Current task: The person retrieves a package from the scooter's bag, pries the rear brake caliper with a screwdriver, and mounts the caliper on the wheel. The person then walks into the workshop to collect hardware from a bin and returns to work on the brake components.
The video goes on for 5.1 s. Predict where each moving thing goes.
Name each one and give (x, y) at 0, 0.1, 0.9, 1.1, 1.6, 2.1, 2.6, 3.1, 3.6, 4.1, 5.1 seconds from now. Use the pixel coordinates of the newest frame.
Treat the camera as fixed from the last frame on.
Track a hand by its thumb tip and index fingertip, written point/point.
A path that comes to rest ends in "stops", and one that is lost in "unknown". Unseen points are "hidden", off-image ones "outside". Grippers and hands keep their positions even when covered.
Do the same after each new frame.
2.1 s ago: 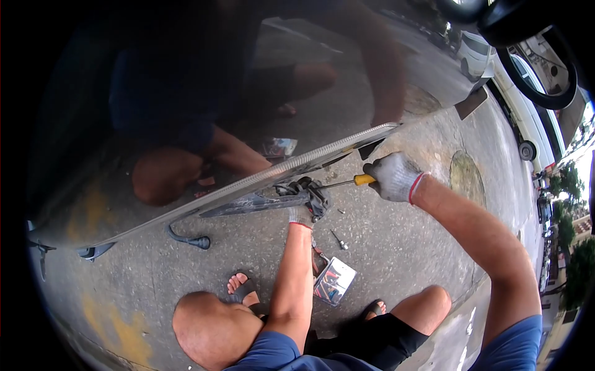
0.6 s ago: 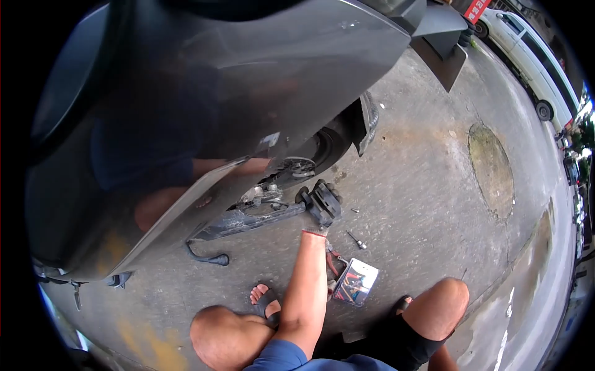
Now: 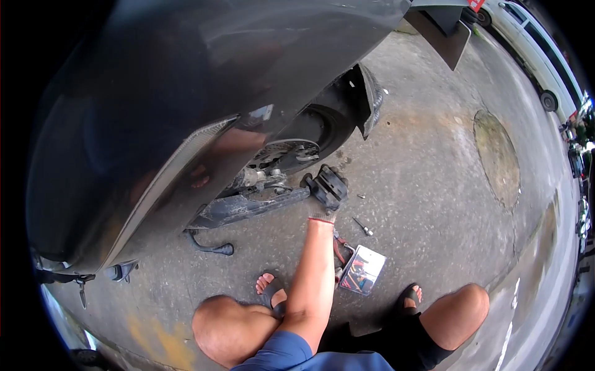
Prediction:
yellow-handled screwdriver: hidden hidden (408, 206) (388, 205) (375, 205) (360, 210) (355, 213) (354, 215) (353, 225) (350, 234) (360, 191)
left hand: (313, 178)/(326, 168) (308, 179)/(323, 169) (307, 167)/(315, 159) (305, 167)/(323, 156) (306, 170)/(321, 161) (303, 171)/(321, 159) (302, 174)/(318, 170) (315, 178)/(319, 178) (303, 177)/(315, 178) (338, 182)/(330, 184) (310, 180)/(318, 182)
right hand: (309, 178)/(316, 175) (312, 179)/(318, 175) (427, 223)/(422, 209) (406, 211)/(403, 202) (386, 207)/(384, 206) (369, 220)/(368, 212) (359, 225)/(358, 214) (358, 226)/(358, 215) (356, 236)/(355, 228) (351, 243)/(353, 236) (374, 187)/(369, 179)

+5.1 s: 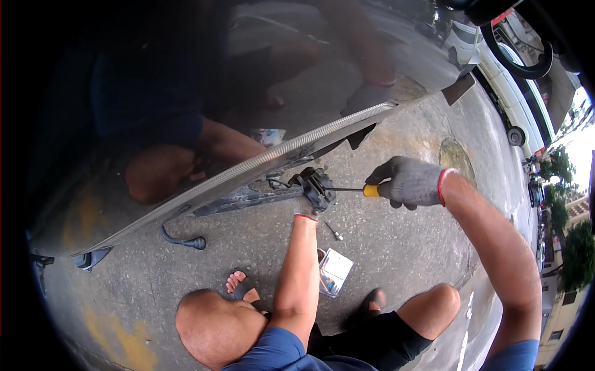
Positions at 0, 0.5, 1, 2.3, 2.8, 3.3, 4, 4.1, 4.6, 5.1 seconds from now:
yellow-handled screwdriver: (368, 190) (349, 185) hidden (342, 203) (341, 218) (337, 228) (332, 234) (332, 234) (331, 234) (342, 230)
left hand: (294, 180)/(303, 183) (305, 177)/(305, 180) (294, 175)/(308, 172) (291, 174)/(305, 179) (290, 174)/(305, 173) (289, 174)/(308, 172) (294, 173)/(310, 171) (293, 173)/(310, 171) (292, 174)/(308, 174) (296, 178)/(305, 177)
right hand: (385, 187)/(374, 182) (365, 182)/(368, 185) (347, 191)/(350, 187) (355, 218)/(345, 203) (344, 231)/(337, 223) (334, 238)/(340, 216) (329, 245)/(336, 230) (330, 245)/(336, 230) (330, 247)/(336, 231) (345, 246)/(347, 227)

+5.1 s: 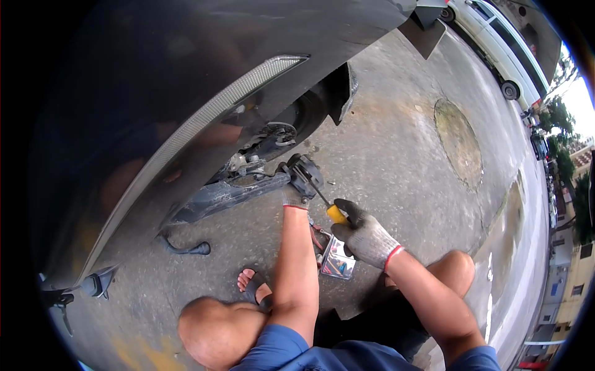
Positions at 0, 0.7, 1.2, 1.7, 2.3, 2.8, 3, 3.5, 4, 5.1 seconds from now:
yellow-handled screwdriver: (333, 211) (345, 235) (342, 229) (348, 221) (334, 228) (342, 218) (340, 222) (332, 225) (341, 226) (336, 203)
left hand: (283, 165)/(290, 163) (280, 169)/(289, 160) (282, 168)/(290, 171) (277, 162)/(296, 152) (276, 163)/(289, 162) (281, 159)/(288, 167) (279, 162)/(288, 162) (270, 165)/(284, 159) (276, 166)/(288, 163) (278, 165)/(290, 166)
right hand: (338, 228)/(339, 207) (350, 255)/(352, 229) (346, 248)/(348, 220) (355, 242)/(348, 215) (334, 241)/(335, 220) (345, 235)/(340, 217) (341, 236)/(337, 219) (332, 239)/(332, 219) (341, 241)/(341, 218) (345, 213)/(335, 204)

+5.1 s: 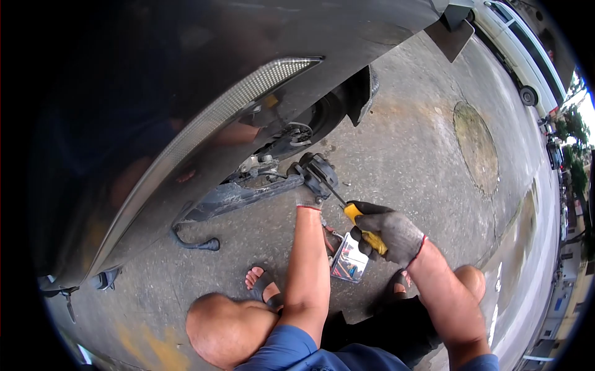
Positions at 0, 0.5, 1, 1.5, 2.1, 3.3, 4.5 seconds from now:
yellow-handled screwdriver: (351, 211) (340, 216) (359, 229) (363, 220) (355, 224) (339, 239) (357, 215)
left hand: (293, 165)/(305, 167) (294, 165)/(308, 159) (290, 167)/(302, 165) (292, 165)/(308, 163) (291, 163)/(311, 157) (291, 164)/(313, 156) (296, 164)/(317, 154)
right hand: (359, 222)/(349, 211) (345, 226)/(341, 214) (367, 242)/(360, 225) (375, 231)/(366, 217) (363, 237)/(356, 221) (342, 249)/(344, 232) (364, 234)/(358, 208)

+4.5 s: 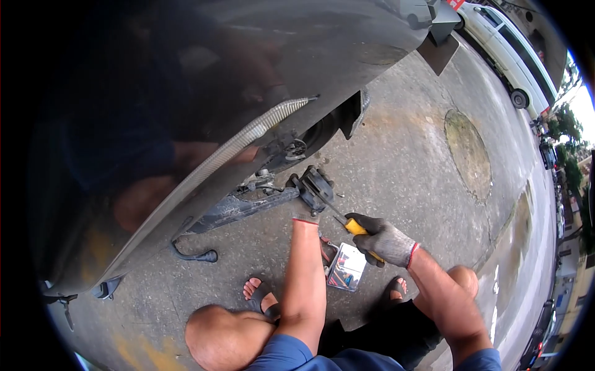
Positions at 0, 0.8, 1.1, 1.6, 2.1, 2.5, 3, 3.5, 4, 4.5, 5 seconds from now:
yellow-handled screwdriver: (351, 224) (369, 245) (390, 242) (380, 241) (384, 226) stops
black brake caliper: (315, 189) (314, 187) (314, 187) (315, 180) (315, 187) (309, 183) (308, 186) (315, 186) (319, 169) (306, 168) (307, 167)
left hand: (291, 177)/(311, 167) (290, 179)/(302, 179) (292, 182)/(301, 180) (294, 180)/(304, 170) (306, 181)/(321, 174) (323, 178)/(335, 172) (321, 183)/(335, 180) (311, 181)/(323, 180) (323, 179)/(336, 175) (309, 190)/(314, 185) (311, 190)/(316, 187)
right hand: (358, 242)/(351, 218) (375, 262)/(371, 244) (394, 258)/(389, 253) (380, 258)/(380, 251) (392, 237)/(396, 232) (365, 213)/(366, 207) (371, 204)/(370, 197) (368, 200)/(368, 191) (345, 194)/(343, 173) (325, 190)/(319, 177) (324, 189)/(320, 177)

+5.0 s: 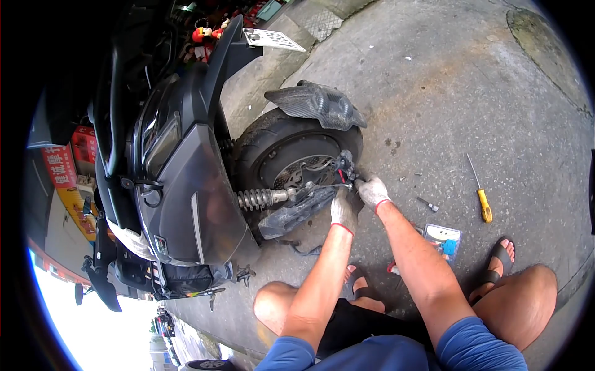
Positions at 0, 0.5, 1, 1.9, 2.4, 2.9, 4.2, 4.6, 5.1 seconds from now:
dark brake pad: hidden hidden (361, 171) (381, 188) (399, 173) (407, 160) hidden hidden outside
left hand: (343, 187)/(354, 181) (342, 186)/(353, 181) (345, 187)/(353, 185) (349, 195)/(349, 187) (393, 224)/(392, 218) (397, 276)/(406, 279) outside outside outside
right hand: (358, 181)/(359, 170) (358, 178)/(357, 169) (356, 179)/(354, 169) (375, 193)/(374, 185) (397, 174)/(392, 170) (407, 161)/(400, 160) unknown

